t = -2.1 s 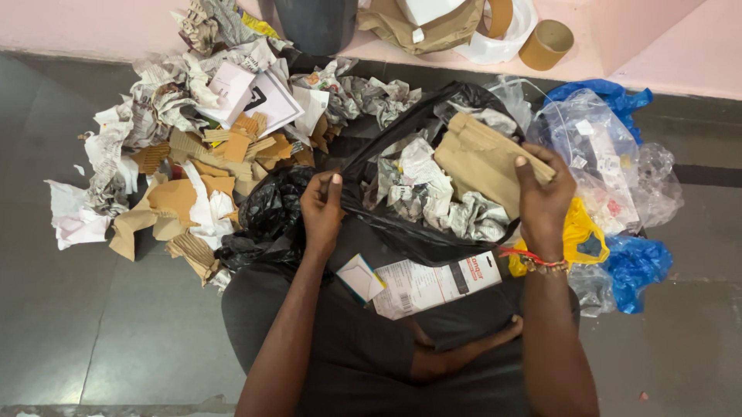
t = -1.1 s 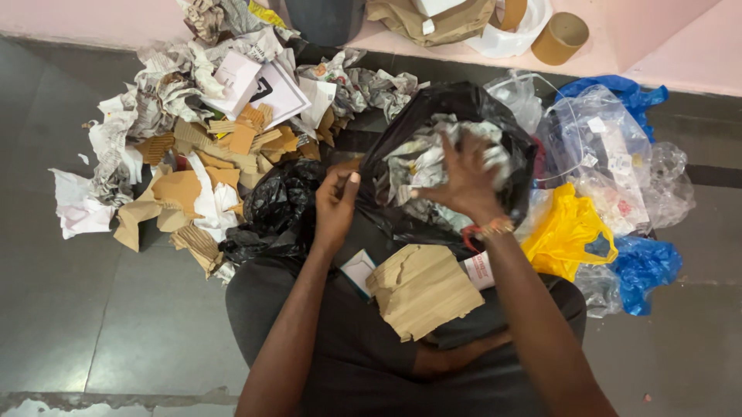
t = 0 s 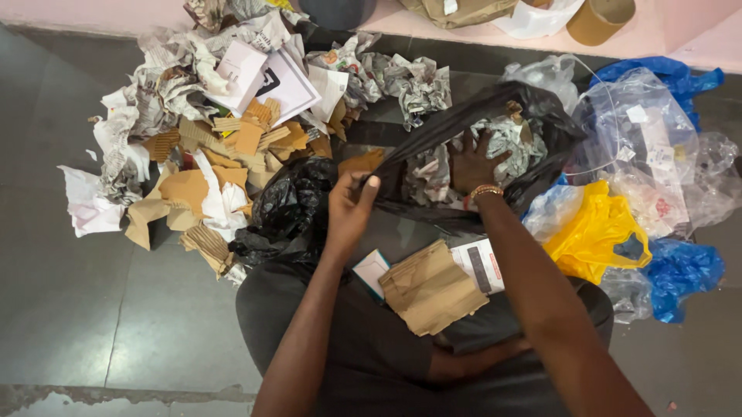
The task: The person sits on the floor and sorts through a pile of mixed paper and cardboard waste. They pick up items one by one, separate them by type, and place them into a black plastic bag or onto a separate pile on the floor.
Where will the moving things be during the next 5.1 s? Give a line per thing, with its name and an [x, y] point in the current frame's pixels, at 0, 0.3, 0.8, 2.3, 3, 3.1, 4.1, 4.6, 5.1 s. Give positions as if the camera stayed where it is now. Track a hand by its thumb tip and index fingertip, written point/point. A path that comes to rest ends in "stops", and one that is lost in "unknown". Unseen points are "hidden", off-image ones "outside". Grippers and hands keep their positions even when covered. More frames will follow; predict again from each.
flat brown paper piece: [431, 287] [431, 287] [431, 287] [431, 287] [433, 275] [438, 275] [441, 280] [437, 273] [438, 271]
crumpled black plastic bag: [284, 214] [284, 214] [288, 223] [397, 249] [280, 303] [151, 322] [227, 402] stops
heap of torn cardboard scraps: [223, 162] [223, 162] [223, 162] [223, 162] [223, 162] [223, 162] [223, 162] [227, 183] [239, 177]
left hand: [374, 178]/[375, 176] [357, 166]/[366, 169] [344, 176]/[314, 156] [305, 190]/[310, 195] [251, 314]/[240, 293] [145, 335]/[124, 331] [216, 268]/[192, 251] [287, 227]/[277, 198] [202, 99]/[142, 71]
right hand: [450, 164]/[449, 143] [451, 189]/[445, 153] [415, 253]/[415, 238] [465, 247]/[460, 234] [431, 253]/[419, 234] [432, 250]/[420, 235] [421, 255]/[413, 246] [430, 259]/[422, 251] [435, 255]/[427, 247]

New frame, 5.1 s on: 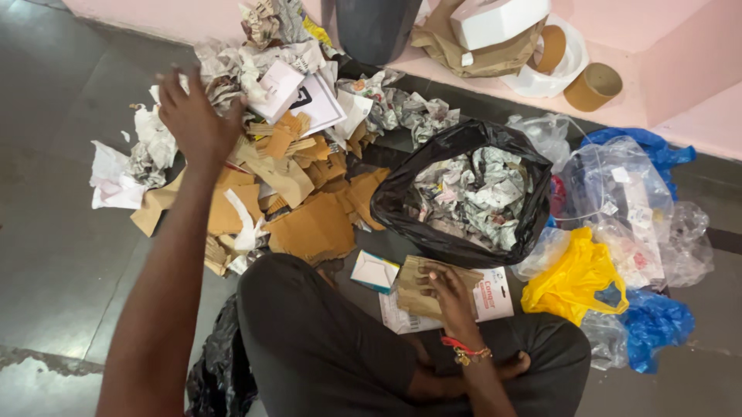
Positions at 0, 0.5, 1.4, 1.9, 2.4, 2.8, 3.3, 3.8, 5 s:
flat brown paper piece: [436, 288] [435, 284] [460, 295] stops
small crumpled newspaper wad: hidden [312, 141] [363, 223] [385, 260] [432, 287] [404, 269] [433, 259] [528, 207] hidden
long printed newspaper sheet: hidden [248, 195] [300, 152] [313, 154] [316, 173] [319, 176] [319, 176] [319, 176] [364, 260]
white card with black logo: [313, 104] [362, 157] [375, 163] stops
heap of torn cardboard scraps: [261, 176] [242, 135] [252, 147] stops
left hand: [241, 101]/[195, 69] [321, 165]/[316, 142] [335, 234]/[332, 182] [367, 220]/[368, 214] [375, 235]/[360, 216] [400, 248]/[391, 257] [383, 229]/[384, 222] [357, 214]/[329, 197] [326, 229]/[339, 220]
right hand: [432, 275]/[426, 267] [442, 274]/[435, 265] [369, 264]/[405, 213] [390, 260]/[389, 241] [438, 270]/[431, 267] [425, 285]/[425, 251] [428, 275]/[443, 258] [504, 229]/[525, 203] [365, 286]/[400, 237]

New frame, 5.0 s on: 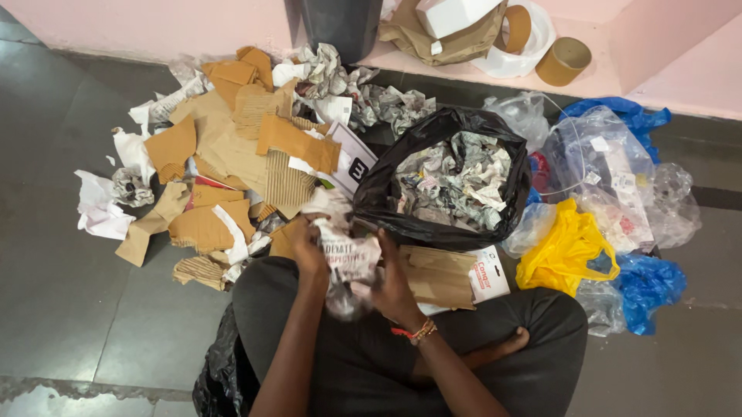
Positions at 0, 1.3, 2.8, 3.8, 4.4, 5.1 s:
open black plastic bag: [445, 178] [445, 178] [446, 182] [440, 181] [464, 184] [463, 185]
long printed newspaper sheet: [345, 255] [378, 239] [439, 180] hidden hidden hidden
left hand: [312, 230]/[324, 220] [361, 225]/[356, 212] [365, 193]/[369, 194] [361, 181]/[368, 184] [359, 174]/[343, 165] [483, 231]/[491, 190]
right hand: [352, 281]/[381, 230] [408, 284]/[418, 251] [416, 205]/[415, 192] [451, 176]/[454, 166] [527, 194]/[541, 195] [519, 222]/[526, 219]

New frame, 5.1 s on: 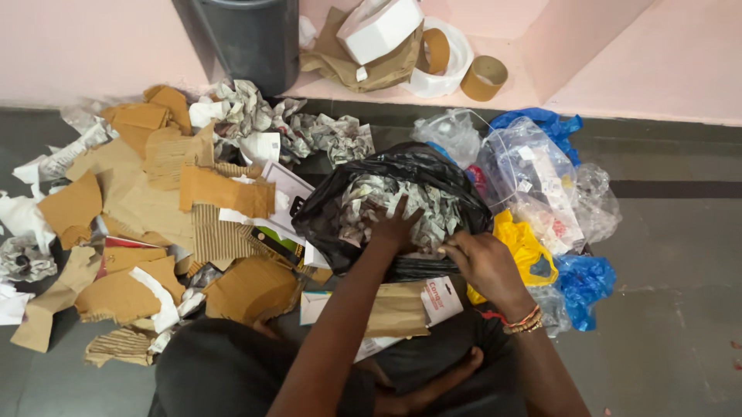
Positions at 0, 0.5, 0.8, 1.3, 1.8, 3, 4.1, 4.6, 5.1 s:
open black plastic bag: [392, 211] [399, 211] [392, 212] [368, 219] [368, 219] [381, 220] [373, 216] [391, 208] [385, 217]
crumpled newspaper piece: [344, 139] [344, 139] [344, 139] [344, 139] [328, 144] [400, 207] [367, 218] [376, 210] [373, 221]
left hand: [419, 251]/[422, 209] [415, 248]/[421, 209] [424, 248]/[423, 202] [258, 197]/[256, 193] [228, 178]/[226, 171] [315, 213]/[316, 204] [300, 201]/[294, 196] [311, 217]/[303, 212] [275, 201]/[285, 205]
right hand: [443, 249]/[449, 245] [449, 249]/[457, 245] [435, 240]/[437, 233] [362, 156]/[365, 148] [346, 171]/[338, 135] [424, 214]/[428, 181] [377, 235]/[383, 212] [398, 216]/[394, 198] [396, 217]/[397, 210]

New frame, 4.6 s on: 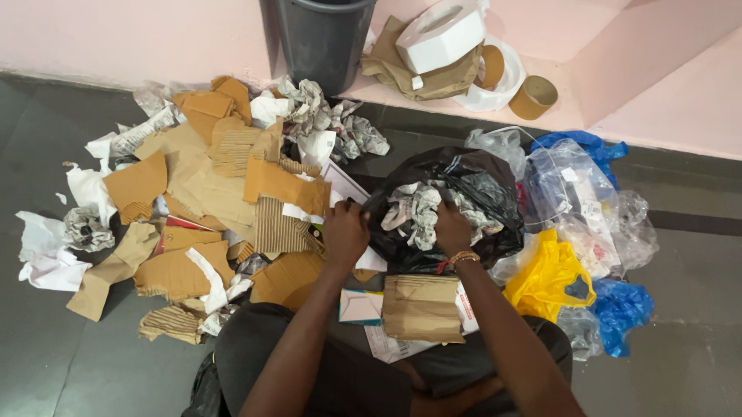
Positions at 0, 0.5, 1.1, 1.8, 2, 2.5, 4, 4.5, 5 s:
open black plastic bag: [443, 211] [435, 219] [424, 221] [424, 221] [424, 221] [424, 221] [440, 226] stops
crumpled newspaper piece: [420, 212] [410, 223] [404, 229] hidden hidden hidden hidden hidden hidden
crumpled newspaper with yellow patch: [306, 108] [306, 108] [306, 108] [306, 108] [312, 113] [390, 101] [413, 221] [403, 224] hidden
left hand: [367, 213]/[359, 207] [342, 193]/[349, 198] [308, 178]/[323, 187] [261, 155]/[272, 161] [265, 150]/[277, 156] [278, 155]/[286, 164] [357, 224]/[368, 219] [349, 222]/[360, 220] [312, 212]/[340, 213]
right hand: [442, 220]/[439, 202] [434, 221]/[434, 214] [431, 223]/[421, 191] [321, 114]/[307, 72] [321, 126]/[311, 105] [398, 101]/[407, 68] [394, 254]/[388, 223] [388, 249]/[393, 218] [424, 229]/[426, 220]

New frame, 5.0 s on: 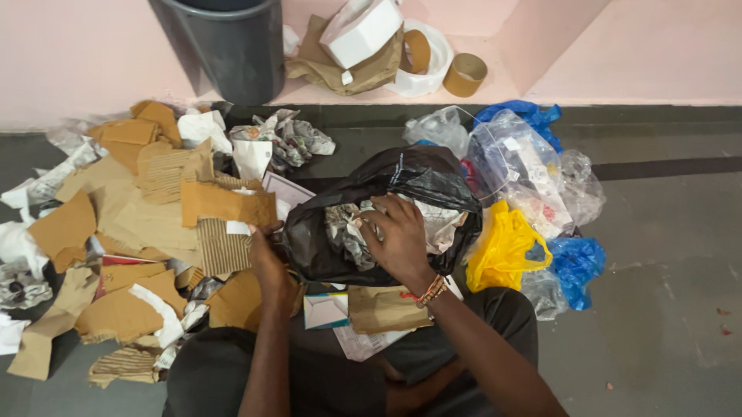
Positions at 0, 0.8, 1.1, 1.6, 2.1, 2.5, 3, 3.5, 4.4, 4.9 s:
crumpled newspaper with colored print: [296, 137] [283, 141] [290, 140] [288, 136] [305, 137] [303, 149] [354, 150] [273, 233] [227, 266] [280, 296]
newspaper scrap with blue patch: hidden hidden hidden hidden hidden hidden [358, 90] [369, 174] [401, 214] [403, 210]
left hand: [250, 229]/[282, 224] [249, 223]/[275, 222] [251, 220]/[277, 218] [254, 222]/[279, 222] [247, 217]/[271, 219] [247, 220]/[267, 221] [267, 229]/[261, 217] [286, 241]/[273, 230] [229, 263]/[225, 259] [257, 272]/[270, 270]
right hand: [361, 226]/[363, 216] [301, 155]/[287, 129] [286, 151]/[267, 130] [290, 172]/[292, 152] [299, 159]/[278, 131] [310, 131]/[308, 122] [370, 129]/[369, 102] [383, 170]/[377, 168] [413, 210]/[409, 196] [334, 345]/[330, 283]

